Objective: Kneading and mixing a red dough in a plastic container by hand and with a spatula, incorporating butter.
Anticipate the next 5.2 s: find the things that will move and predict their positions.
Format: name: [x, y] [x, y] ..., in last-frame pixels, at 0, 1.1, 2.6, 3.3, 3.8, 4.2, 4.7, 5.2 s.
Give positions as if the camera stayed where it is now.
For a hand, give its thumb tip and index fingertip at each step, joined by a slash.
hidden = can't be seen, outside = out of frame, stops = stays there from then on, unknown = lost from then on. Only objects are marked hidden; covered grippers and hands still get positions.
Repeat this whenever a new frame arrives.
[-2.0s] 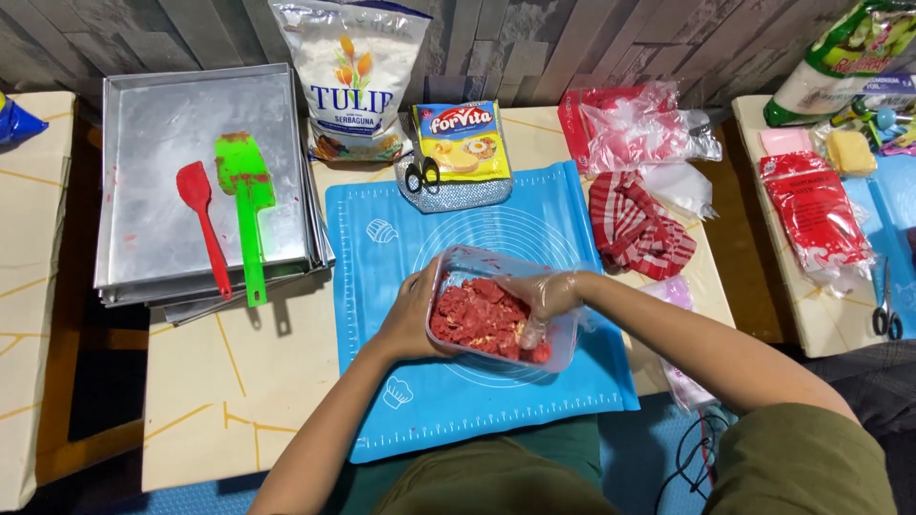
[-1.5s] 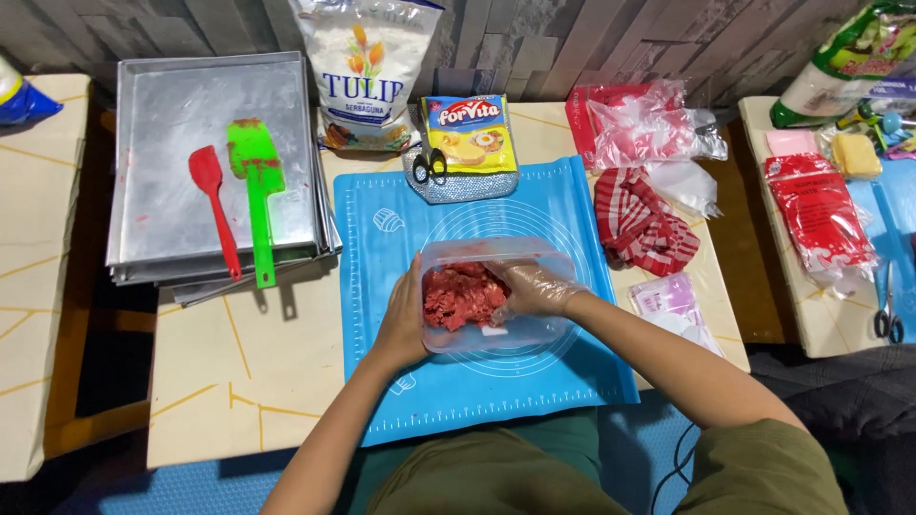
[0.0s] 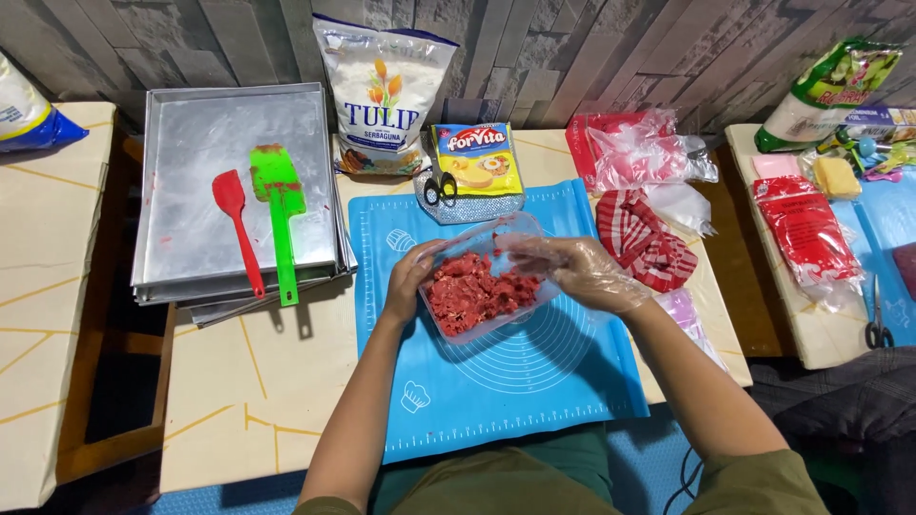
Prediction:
right hand: [550, 271]/[508, 250] [478, 285]/[485, 269] [486, 275]/[477, 268] [477, 266]/[480, 287] [470, 317]/[479, 316] [470, 300]/[463, 295] [435, 290]/[430, 291] [449, 273]/[444, 279]

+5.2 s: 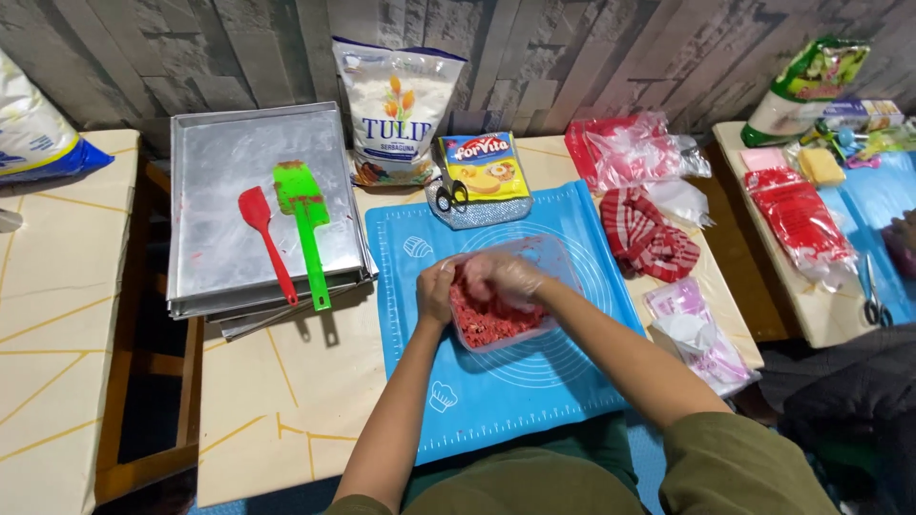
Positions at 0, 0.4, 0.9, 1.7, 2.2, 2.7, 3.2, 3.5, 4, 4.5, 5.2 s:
red dough: [494, 310] [493, 305] [498, 311] [505, 306] [506, 304] [514, 309] stops
left hand: [451, 266]/[468, 257] [458, 272]/[477, 263] [455, 269]/[477, 256] [456, 273]/[476, 264] [454, 271]/[476, 262] [451, 265]/[463, 253] [515, 332]/[515, 332] [570, 369]/[545, 349] [568, 372]/[563, 390] [575, 375]/[564, 390] [503, 332]/[505, 336]
right hand: [474, 283]/[468, 290] [499, 262]/[499, 270] [462, 276]/[452, 279] [556, 284]/[530, 285] [554, 258]/[544, 271] [594, 249]/[555, 250] [617, 255]/[569, 246] [603, 272]/[557, 260] [609, 261]/[551, 244] [609, 252]/[552, 233] [583, 253]/[534, 241]

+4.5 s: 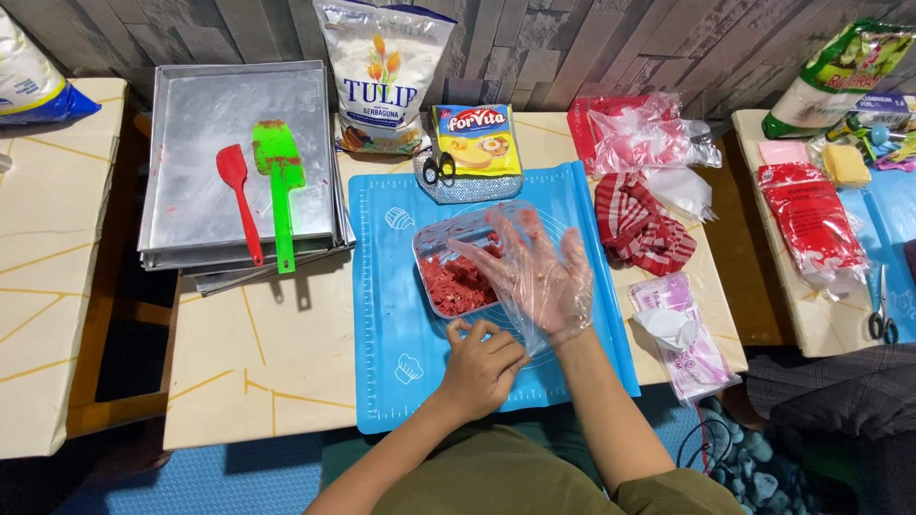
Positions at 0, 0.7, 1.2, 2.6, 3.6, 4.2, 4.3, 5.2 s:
left hand: [528, 350]/[517, 364] [461, 302]/[462, 306] [527, 354]/[494, 321] [473, 350]/[431, 292] [455, 323]/[417, 231] [453, 324]/[418, 233] [453, 325]/[420, 233] [458, 330]/[424, 233]
right hand: [574, 227]/[520, 204] [547, 227]/[501, 211] [573, 225]/[516, 207] [536, 232]/[520, 225] [444, 242]/[446, 247] [433, 278]/[431, 286] [436, 278]/[439, 286] [550, 252]/[521, 254]

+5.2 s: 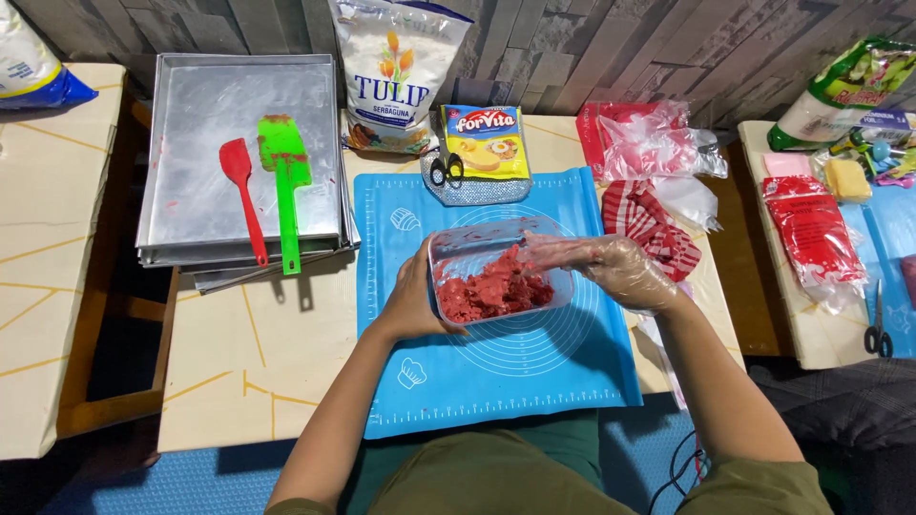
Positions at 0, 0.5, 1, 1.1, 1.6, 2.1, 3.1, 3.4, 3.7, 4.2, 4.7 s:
red dough: [495, 289] [486, 286] [473, 273] [468, 274] [479, 269] [471, 274] [477, 287] [454, 281] [470, 281] [464, 288] [475, 296]
right hand: [566, 260]/[537, 261] [518, 299]/[498, 295] [496, 285]/[490, 290] [484, 307]/[488, 309] [456, 303]/[463, 304] [509, 244]/[503, 252] [456, 277]/[464, 284] [505, 298]/[485, 294] [542, 283]/[520, 272] [485, 307]/[491, 305] [466, 287]/[469, 299]

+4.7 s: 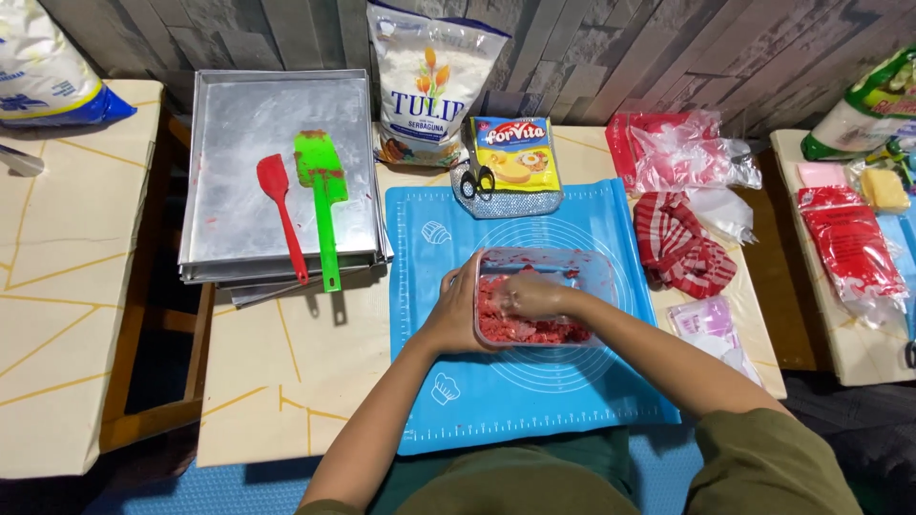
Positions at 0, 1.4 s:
right hand: [505, 300]/[507, 312] [498, 323]/[507, 331]

